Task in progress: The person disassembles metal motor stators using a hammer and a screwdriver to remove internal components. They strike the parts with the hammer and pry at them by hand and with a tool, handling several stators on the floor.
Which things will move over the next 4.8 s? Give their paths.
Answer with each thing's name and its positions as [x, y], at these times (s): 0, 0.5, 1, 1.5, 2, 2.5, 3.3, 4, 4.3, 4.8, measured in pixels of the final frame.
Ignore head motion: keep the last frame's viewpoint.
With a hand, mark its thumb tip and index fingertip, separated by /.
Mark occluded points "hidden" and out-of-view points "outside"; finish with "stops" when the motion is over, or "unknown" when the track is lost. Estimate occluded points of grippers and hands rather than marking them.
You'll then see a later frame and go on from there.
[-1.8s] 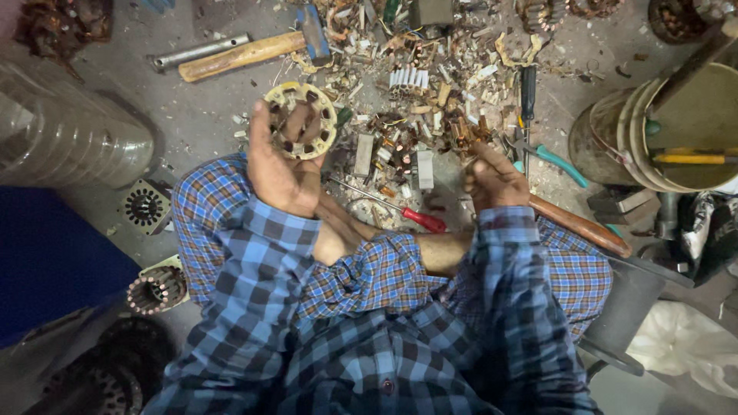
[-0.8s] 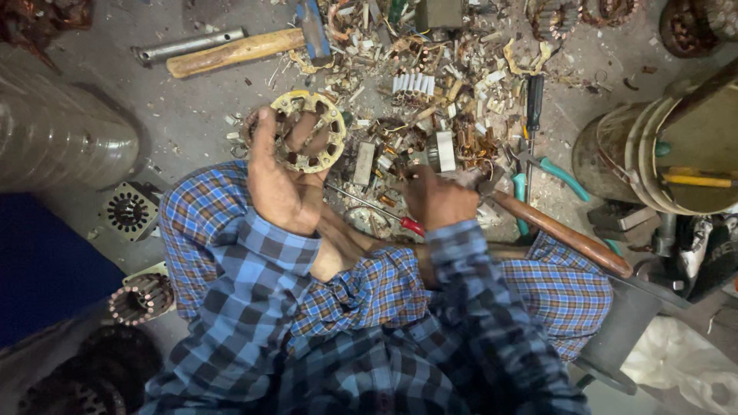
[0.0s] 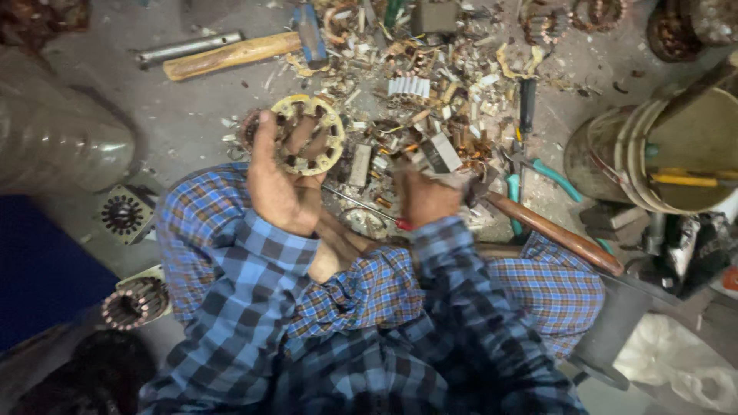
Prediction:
left hand: [266, 121]/[283, 113] [269, 115]/[278, 114] [271, 105]/[274, 101] [271, 108]/[275, 105] [273, 107]/[279, 113] [277, 103]/[281, 106] [279, 106]/[292, 108] [278, 104]/[286, 104] [266, 106]/[283, 97] [261, 107]/[281, 99]
right hand: [409, 174]/[410, 161] [397, 178]/[400, 174] [489, 223]/[481, 211] [517, 211]/[514, 214] [527, 206]/[518, 192] [466, 214]/[473, 212] [468, 195]/[472, 190] [439, 190]/[440, 177] [425, 189]/[430, 175] [515, 183]/[514, 176]

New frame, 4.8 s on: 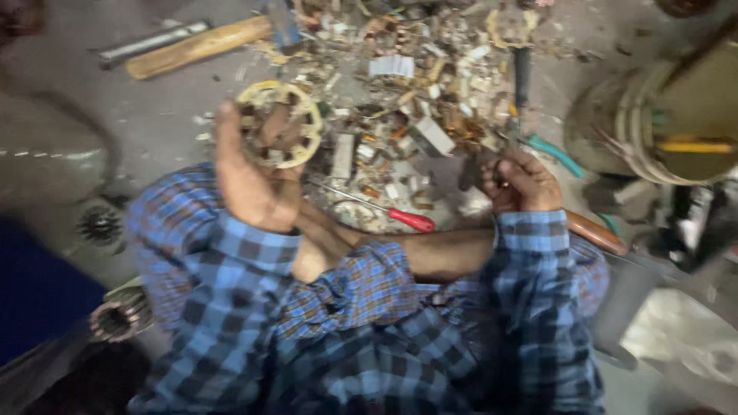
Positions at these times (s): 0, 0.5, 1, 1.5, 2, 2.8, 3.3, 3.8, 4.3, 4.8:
round stator with cream plastic rim: [278, 124] [277, 119] [278, 118] [308, 128] [329, 124] [349, 84] [329, 99] [385, 97] [398, 132] [407, 139]
left hand: [224, 109]/[247, 98] [224, 101]/[255, 114] [228, 107]/[254, 118] [267, 102]/[273, 105] [290, 107]/[312, 104] [320, 82]/[320, 89] [347, 93]/[346, 95] [355, 87]/[343, 97] [356, 104]/[385, 94] [401, 124]/[412, 114]
right hand: [509, 164]/[508, 157] [580, 196]/[574, 175] [531, 188]/[528, 200] [615, 176]/[546, 159] [485, 206]/[488, 181] [170, 236]/[122, 231] [185, 230]/[147, 206] [396, 133]/[395, 105] [413, 169]/[433, 142] [428, 166]/[444, 140]

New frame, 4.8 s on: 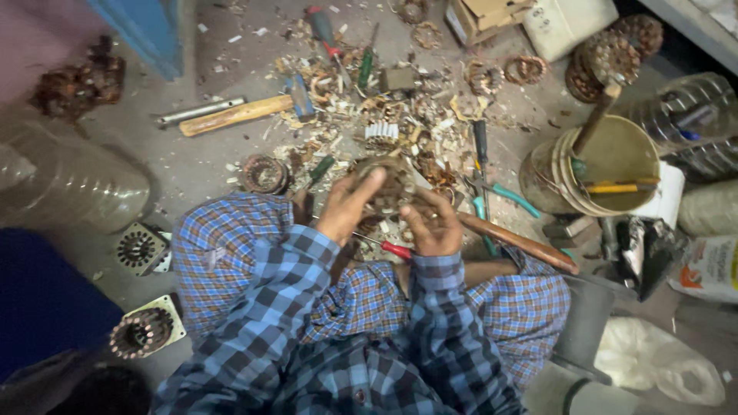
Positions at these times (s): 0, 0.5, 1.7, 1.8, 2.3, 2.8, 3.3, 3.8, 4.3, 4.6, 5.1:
left hand: [377, 175]/[388, 169] [368, 174]/[379, 171] [375, 181]/[379, 175] [375, 181]/[380, 177] [390, 196]/[386, 193] [377, 178]/[377, 170] [386, 167]/[376, 166] [385, 164]/[366, 165] [376, 172]/[370, 164] [386, 184]/[379, 183] [391, 190]/[378, 181]
right hand: [402, 210]/[415, 190] [395, 214]/[407, 199] [418, 216]/[416, 204] [419, 215]/[415, 201] [401, 213]/[402, 214] [409, 221]/[406, 219] [317, 246]/[320, 238] [279, 225]/[283, 212] [393, 219]/[407, 205] stops

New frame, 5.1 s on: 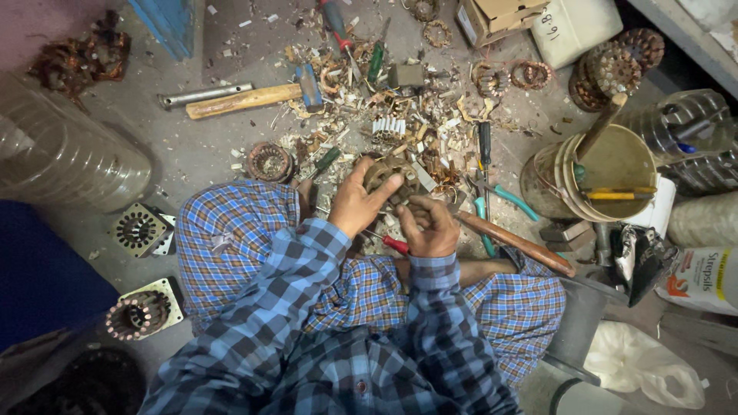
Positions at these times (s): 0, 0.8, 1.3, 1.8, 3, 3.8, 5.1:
left hand: [399, 179]/[385, 171] [401, 186]/[388, 170] [405, 188]/[386, 172] [397, 179]/[379, 170] [406, 202]/[387, 175] [398, 168]/[388, 161] [392, 182]/[387, 152]
right hand: [403, 209]/[413, 200] [406, 212]/[414, 202] [403, 213]/[415, 207] [410, 215]/[419, 206] [426, 206]/[426, 202] [415, 218]/[416, 210] [393, 209]/[409, 193]

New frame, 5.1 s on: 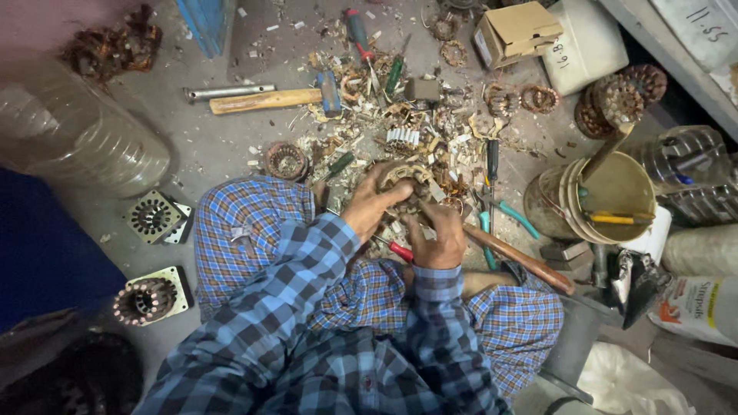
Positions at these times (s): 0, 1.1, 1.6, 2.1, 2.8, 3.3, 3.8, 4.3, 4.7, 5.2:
round stator with cream plastic rim: [404, 188] [408, 195] [415, 200] [405, 192] [411, 200] [400, 186] [396, 183] [409, 203] [412, 205] [410, 199]
left hand: [407, 191]/[403, 162] [412, 193]/[403, 174] [416, 200]/[406, 179] [402, 185]/[402, 174] [408, 190]/[407, 180] [403, 182]/[390, 172] [405, 178]/[393, 171] [407, 181]/[416, 189] [405, 173]/[420, 187] [393, 168]/[416, 187]
right hand: [407, 217]/[424, 203] [414, 216]/[426, 210] [418, 220]/[428, 221] [435, 227]/[442, 211] [431, 215]/[424, 202] [379, 221]/[382, 207] [246, 223]/[240, 206] [419, 221]/[437, 193] [424, 218]/[429, 208] [445, 214]/[450, 203]

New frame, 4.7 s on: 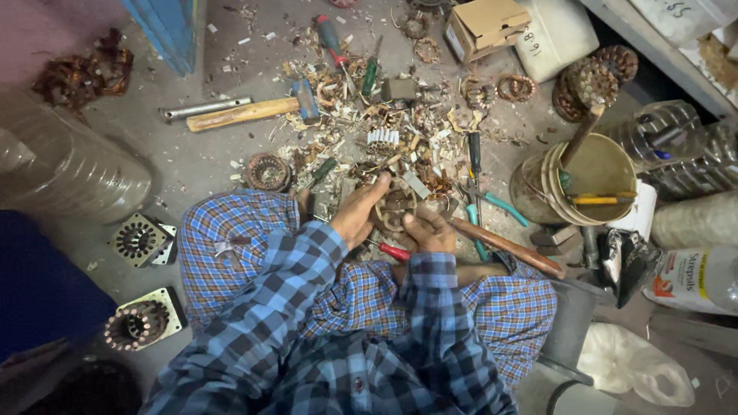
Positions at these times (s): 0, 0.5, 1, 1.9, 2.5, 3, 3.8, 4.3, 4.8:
small dark insulation strip: hidden hidden hidden hidden hidden hidden hidden [434, 210] [240, 237]
left hand: [382, 175]/[400, 187] [371, 172]/[397, 188] [389, 188]/[394, 197] [396, 201]/[389, 191] [396, 202]/[389, 194] [399, 208]/[391, 195] [398, 204]/[387, 192] [390, 192]/[385, 185] [387, 194]/[379, 183]
right hand: [408, 218]/[414, 208] [426, 213]/[431, 201] [411, 215]/[415, 209] [412, 224]/[413, 218] [409, 219]/[416, 211] [409, 219]/[415, 216] [408, 222]/[413, 219] [439, 215]/[440, 206] [241, 246]/[233, 236]

